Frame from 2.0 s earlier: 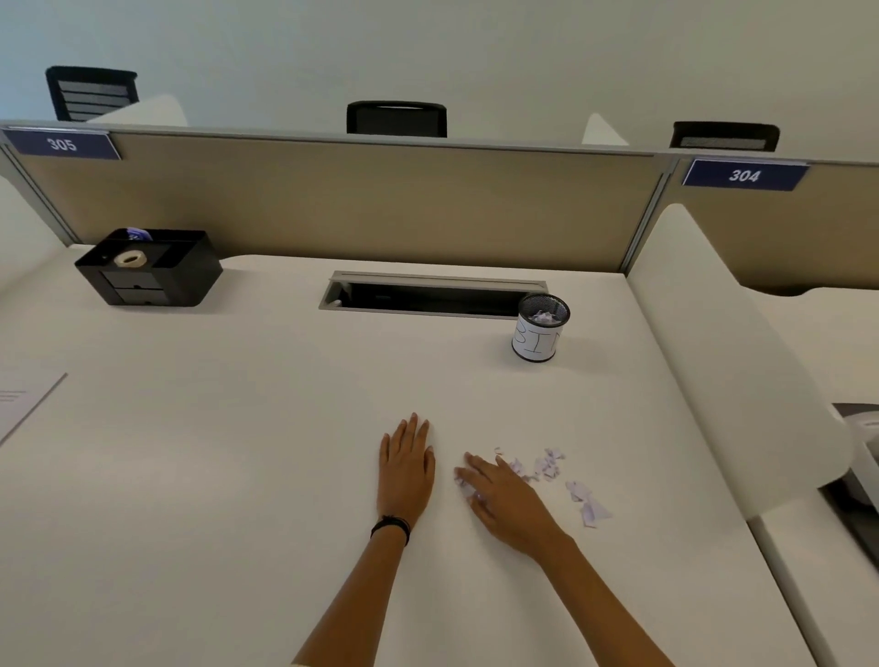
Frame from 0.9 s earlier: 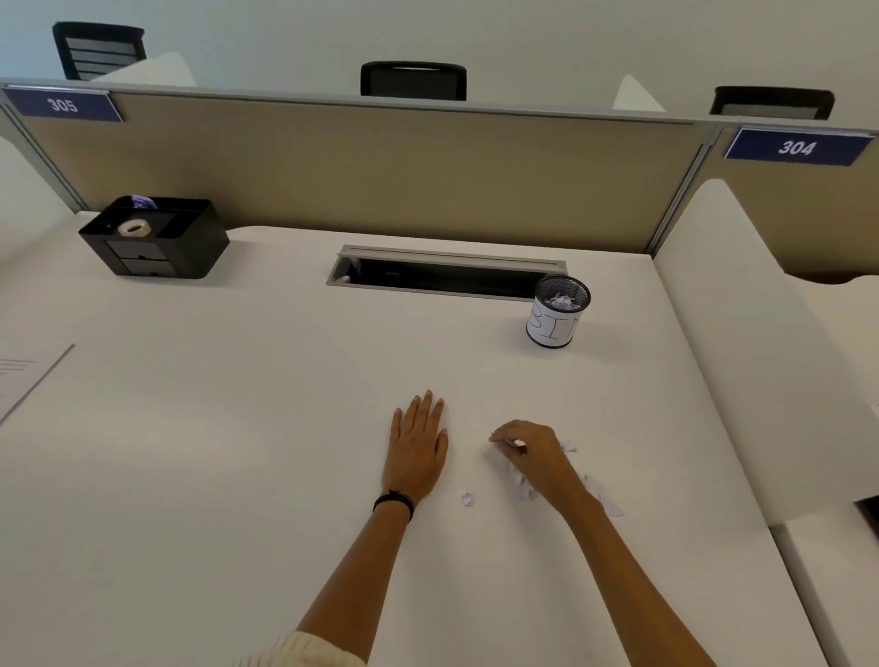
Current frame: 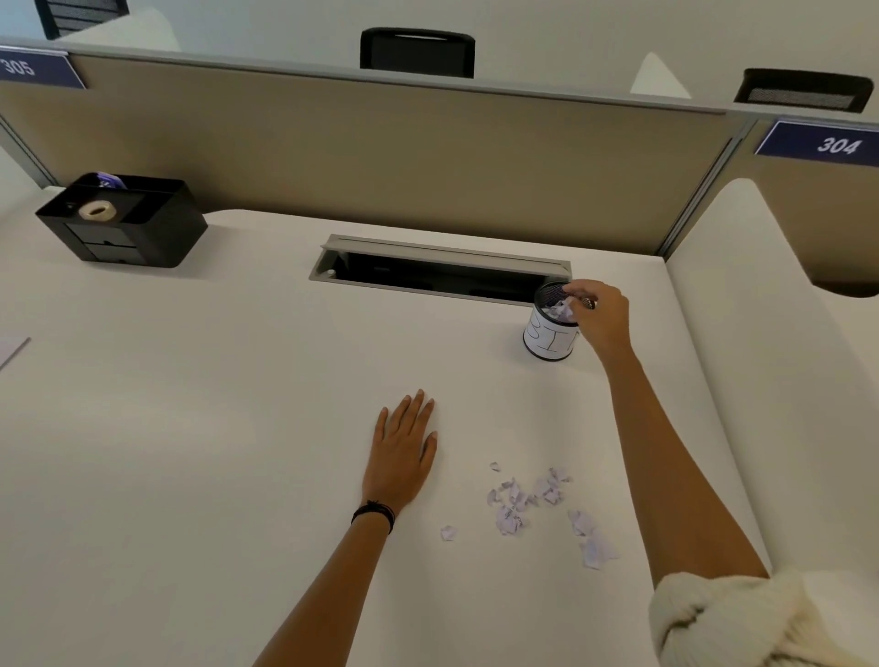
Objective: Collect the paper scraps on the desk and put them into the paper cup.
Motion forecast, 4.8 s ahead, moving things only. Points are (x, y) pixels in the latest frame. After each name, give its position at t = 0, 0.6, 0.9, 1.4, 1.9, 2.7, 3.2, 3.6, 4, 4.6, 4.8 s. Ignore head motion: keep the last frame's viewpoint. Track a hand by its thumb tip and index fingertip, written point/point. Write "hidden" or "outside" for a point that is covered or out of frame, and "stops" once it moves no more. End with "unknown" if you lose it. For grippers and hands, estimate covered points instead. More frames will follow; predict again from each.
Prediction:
small bunch of paper scraps: (552, 485) (552, 485) (539, 499) (538, 501) (571, 449) (568, 309) hidden hidden hidden hidden hidden
bunch of larger paper scraps: (589, 539) (589, 539) (589, 539) (589, 539) (589, 539) (589, 539) (589, 539) (589, 539) (595, 561) (578, 537) (571, 509)
left hand: (431, 433)/(428, 400) (431, 432)/(429, 399) (432, 433)/(429, 400) (432, 433)/(429, 400) (432, 433)/(429, 400) (431, 433)/(429, 399) (432, 433)/(429, 399) (431, 433)/(429, 400) (427, 441)/(427, 408) (463, 512)/(475, 479) (470, 529)/(495, 494)
right hand: (574, 301)/(567, 290) (559, 451)/(552, 432) (546, 486)/(537, 457) (543, 518)/(539, 480) (585, 449)/(569, 444) (610, 302)/(594, 290) (578, 378)/(571, 368) (530, 413)/(524, 389) (572, 487)/(549, 450) (589, 549)/(566, 503) (586, 551)/(559, 511)

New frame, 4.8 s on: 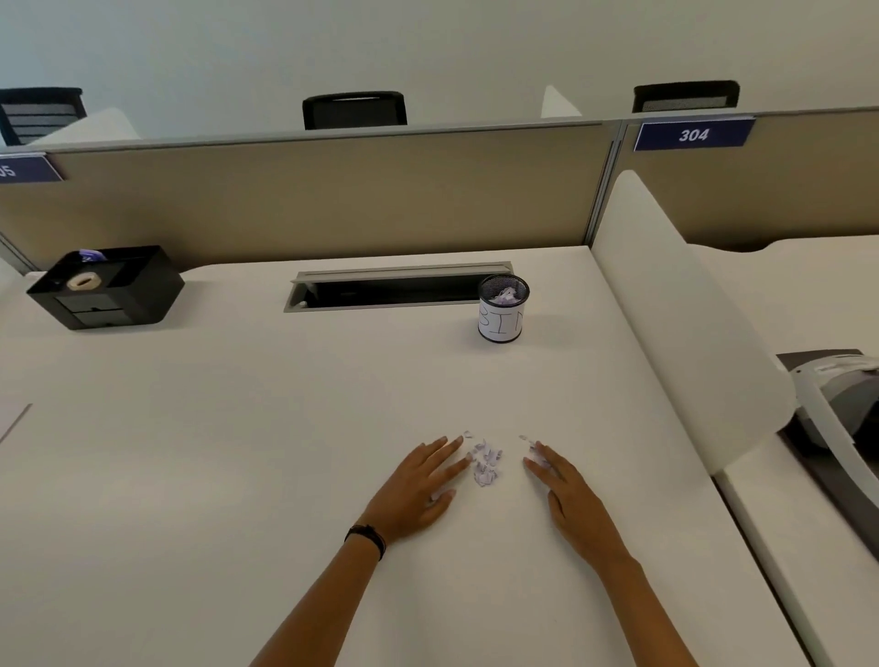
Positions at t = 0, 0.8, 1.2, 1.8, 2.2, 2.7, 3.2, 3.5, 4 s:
bunch of larger paper scraps: (538, 458) (532, 454) (526, 383) (504, 290) hidden hidden hidden hidden hidden
pile of crumpled paper scraps: (485, 462) (485, 462) (485, 462) (485, 462) (485, 462) (485, 462) (459, 447) (465, 445) (474, 442)
left hand: (453, 487)/(469, 453) (446, 458)/(448, 425) (430, 438)/(426, 413) (420, 423)/(416, 399) stops
right hand: (555, 488)/(527, 459) (538, 472)/(532, 460) (530, 383)/(523, 380) (515, 283)/(508, 278) (522, 296)/(512, 287) (526, 375)/(513, 365) (463, 444)/(448, 423) (460, 462)/(441, 450) (495, 468)/(466, 441)

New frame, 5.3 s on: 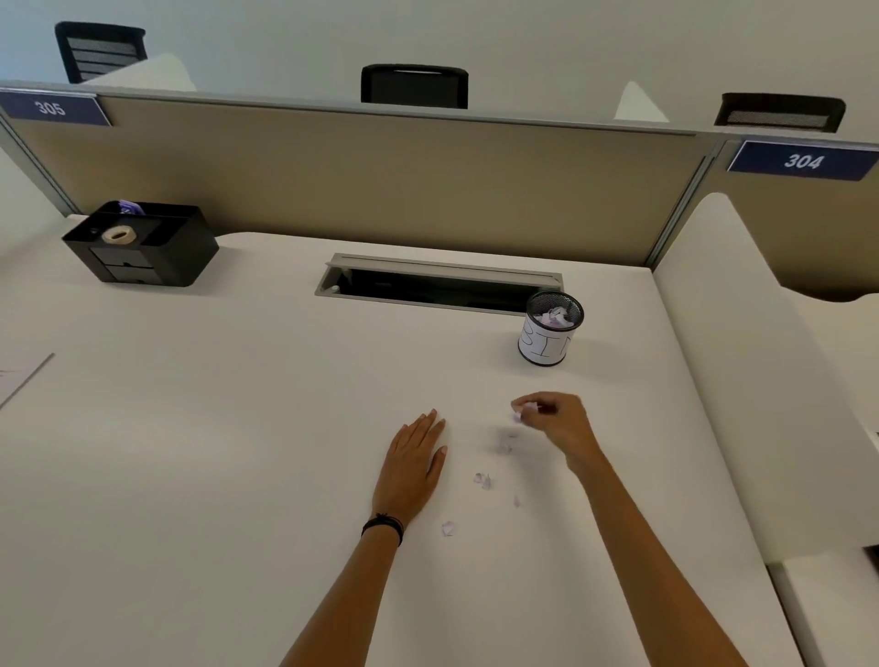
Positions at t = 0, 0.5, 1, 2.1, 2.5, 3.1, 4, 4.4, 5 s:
pile of crumpled paper scraps: (521, 411) (566, 305) (552, 315) hidden hidden hidden hidden hidden hidden
left hand: (442, 446)/(441, 417) (441, 445)/(442, 416) (441, 444)/(441, 414) (442, 446)/(441, 417) (441, 447)/(440, 418) (441, 447)/(440, 418) (416, 438)/(415, 419) stops
right hand: (520, 413)/(515, 405) (569, 301)/(568, 293) (569, 307)/(558, 301) (467, 488)/(457, 455) (448, 519)/(433, 502) (548, 473)/(533, 442) (441, 523)/(430, 487) (492, 486)/(490, 460) (526, 506)/(481, 469)

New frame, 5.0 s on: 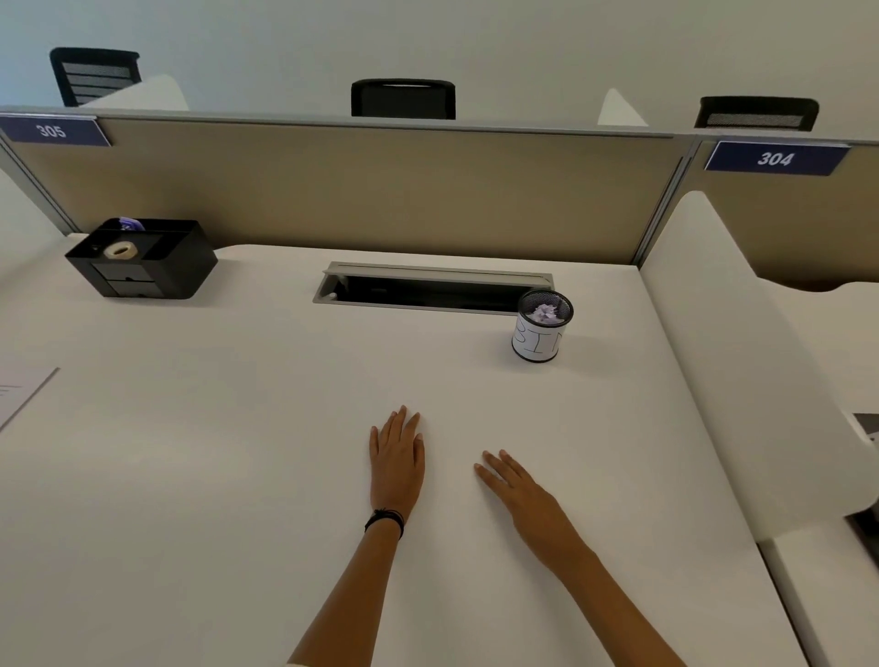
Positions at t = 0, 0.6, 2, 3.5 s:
right hand: (525, 496)/(480, 463) (549, 427)/(539, 428) (588, 321)/(594, 283) (493, 479)/(487, 477)

